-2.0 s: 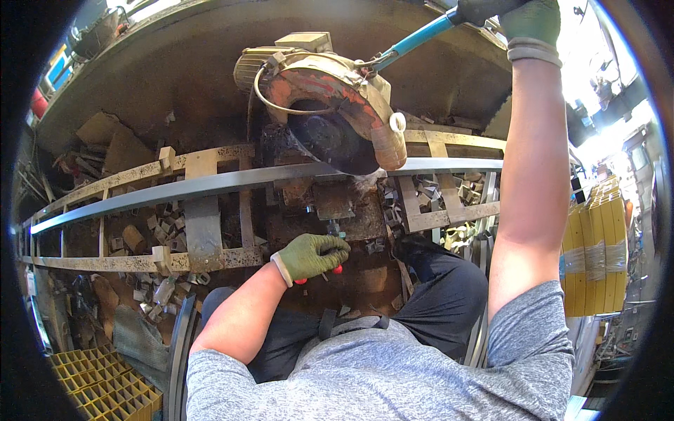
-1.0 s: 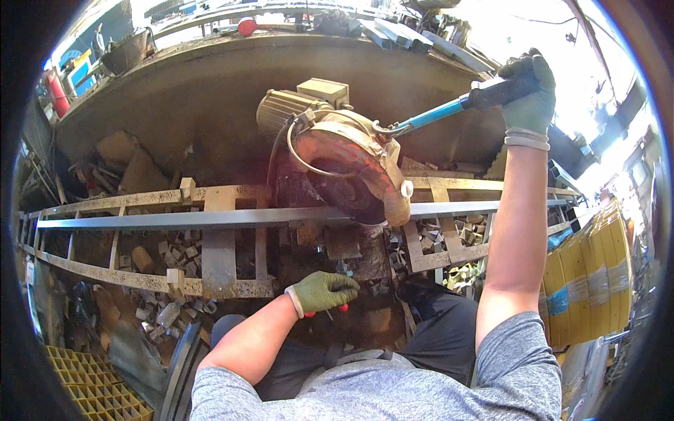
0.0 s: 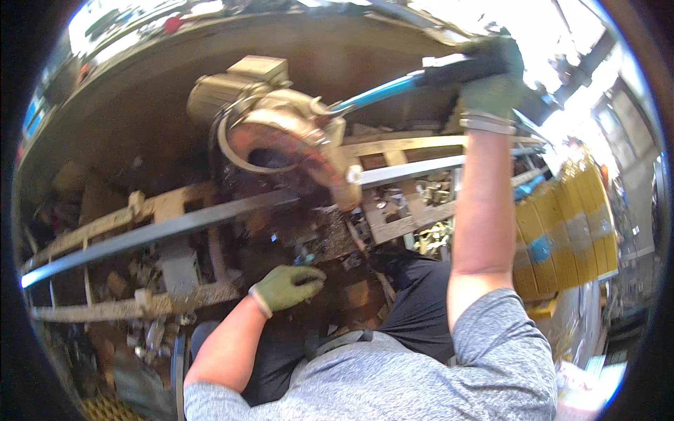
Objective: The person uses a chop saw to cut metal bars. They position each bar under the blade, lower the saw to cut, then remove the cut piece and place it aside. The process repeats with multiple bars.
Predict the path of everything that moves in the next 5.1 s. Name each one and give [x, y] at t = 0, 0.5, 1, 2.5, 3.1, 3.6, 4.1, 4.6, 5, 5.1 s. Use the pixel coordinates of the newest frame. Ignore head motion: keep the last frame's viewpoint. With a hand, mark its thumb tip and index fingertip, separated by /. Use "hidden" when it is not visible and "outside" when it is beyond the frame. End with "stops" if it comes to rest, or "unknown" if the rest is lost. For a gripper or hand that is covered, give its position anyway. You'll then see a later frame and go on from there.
chop saw head with blue lever: [290, 137] [295, 140] [282, 137] [257, 112] [251, 109] stops
vise handle with red knobs: [303, 278] [307, 283] [305, 281] [311, 277] [302, 277] [296, 276] [308, 272] [298, 280] [293, 296] [293, 296]
square steel tube, mitred end: [158, 228] [158, 228] [158, 228] [158, 228] [158, 228] [158, 228] [158, 228] [140, 238] [146, 235] [148, 248]
left hand: [319, 288]/[321, 278] [316, 287]/[318, 280] [318, 288]/[321, 281] [328, 290]/[328, 280] [306, 287]/[291, 281] [289, 283]/[280, 284] [336, 260]/[347, 264] [198, 216]/[201, 221] [191, 219]/[194, 224] [194, 231]/[201, 233]
right hand: [508, 39]/[492, 32] [509, 45]/[499, 30] [515, 49]/[501, 35] outside [334, 35]/[335, 25] [296, 286]/[298, 276] [296, 303]/[293, 290] [330, 279]/[320, 269] [300, 282]/[292, 259] [279, 273]/[267, 246]

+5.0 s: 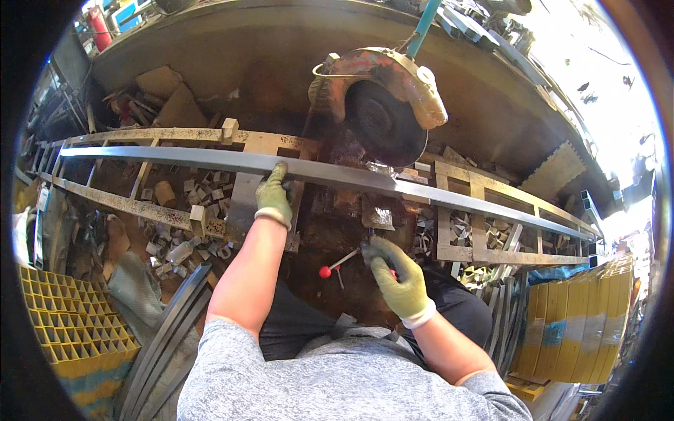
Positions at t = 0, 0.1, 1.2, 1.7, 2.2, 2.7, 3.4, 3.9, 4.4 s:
square steel tube, mitred end: [230, 160] [228, 172] [218, 231] [207, 278] [155, 365] [165, 355] [159, 357] [163, 336] hidden
left hand: [282, 164]/[283, 171] [283, 176]/[287, 181] [110, 278]/[124, 232] [145, 409]/[126, 353] [180, 378]/[166, 351] [144, 361]/[149, 358] [152, 348]/[157, 338] [146, 323]/[156, 319] [185, 274]/[186, 262]
right hand: [372, 260]/[374, 238] [356, 245]/[359, 216] [342, 236]/[343, 202] [345, 241]/[347, 208] [356, 233]/[334, 216] [238, 289]/[208, 282] [192, 327]/[174, 316] [230, 305]/[210, 287] [418, 221]/[418, 209]

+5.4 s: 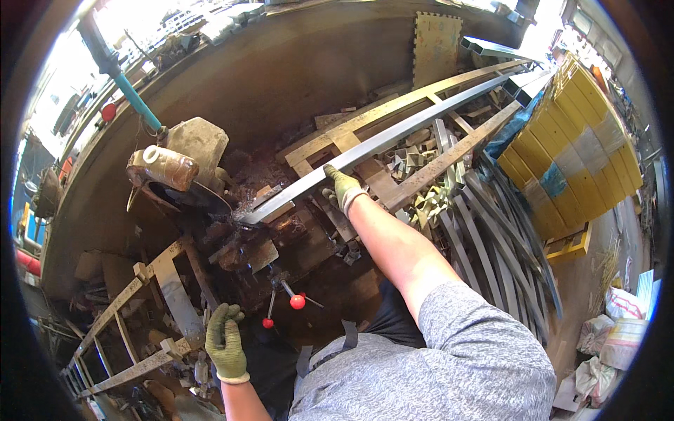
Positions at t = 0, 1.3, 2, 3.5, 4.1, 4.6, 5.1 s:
square steel tube, mitred end: [369, 147] [502, 246] [508, 257] [474, 271] [454, 270] [452, 251] [445, 217]
left hand: [230, 320]/[225, 305] [408, 352]/[418, 325] [354, 319]/[360, 301] [279, 317]/[277, 307] [253, 318]/[252, 307] [247, 321]/[244, 310] [271, 329]/[268, 319]
right hand: [324, 164]/[328, 175] [477, 194]/[469, 196] [470, 351]/[477, 345] [461, 384]/[466, 379] [474, 368]/[476, 359] [471, 349]/[479, 340] [445, 283]/[456, 275]

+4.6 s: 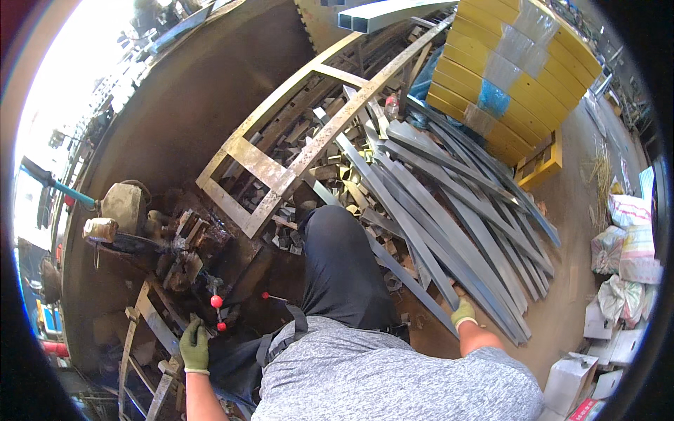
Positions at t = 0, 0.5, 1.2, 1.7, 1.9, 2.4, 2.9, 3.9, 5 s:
square steel tube, mitred end: [395, 210] [371, 181] hidden hidden hidden hidden hidden hidden hidden
long square steel tube: hidden hidden hidden hidden hidden hidden outside [375, 2] [375, 4]
left hand: [201, 328]/[198, 320] [214, 330]/[210, 322] [219, 318]/[215, 310] [274, 216]/[263, 187] [293, 204]/[284, 179] [301, 202]/[295, 172] stops
right hand: [452, 308]/[460, 296] [397, 246]/[409, 234] [383, 240]/[391, 237] [350, 89]/[349, 91] [342, 56]/[343, 62] [352, 14]/[360, 20] [345, 12]/outside [368, 11]/[374, 11] [345, 44]/[349, 42]

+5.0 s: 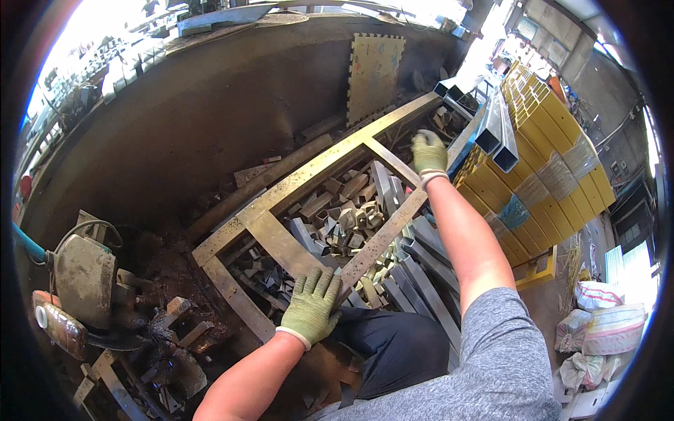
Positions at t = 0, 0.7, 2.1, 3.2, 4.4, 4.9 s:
vise handle with red knobs: [227, 416] [227, 416] [227, 416] [227, 416] [227, 416] [227, 398]
long square steel tube: [469, 100] [464, 92] [304, 302] [234, 276] [241, 281] [266, 260]
right hand: [420, 131]/[421, 129] [458, 97]/[450, 98] [260, 336]/[253, 330] [256, 274]/[240, 250] [232, 288]/[217, 277] [226, 292]/[223, 278]

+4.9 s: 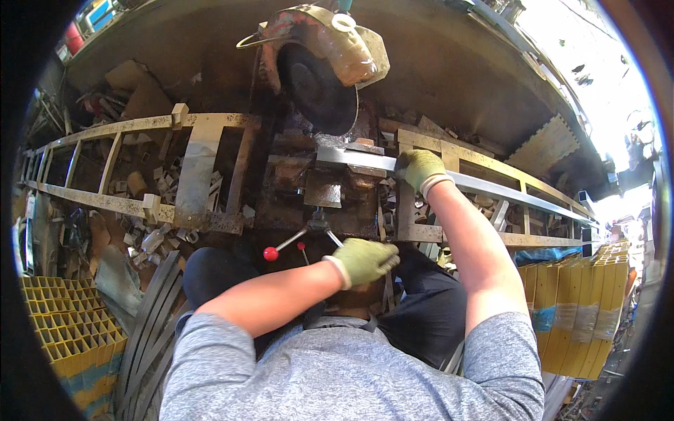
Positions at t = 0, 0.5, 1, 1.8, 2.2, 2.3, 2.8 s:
vise handle with red knobs: [314, 236] [310, 237] [303, 237] [307, 239] [318, 245] [314, 236] [297, 245]
left hand: [386, 259]/[383, 250] [284, 280]/[290, 274] [301, 236]/[296, 242] [286, 237]/[304, 244] [330, 247]/[332, 242] [328, 239]/[331, 230] [251, 152]/[262, 148]
right hand: [399, 172]/[401, 163] [401, 172]/[402, 162] [400, 171]/[399, 164] [292, 258]/[304, 244] [297, 260]/[293, 251] [317, 267]/[317, 263] outside

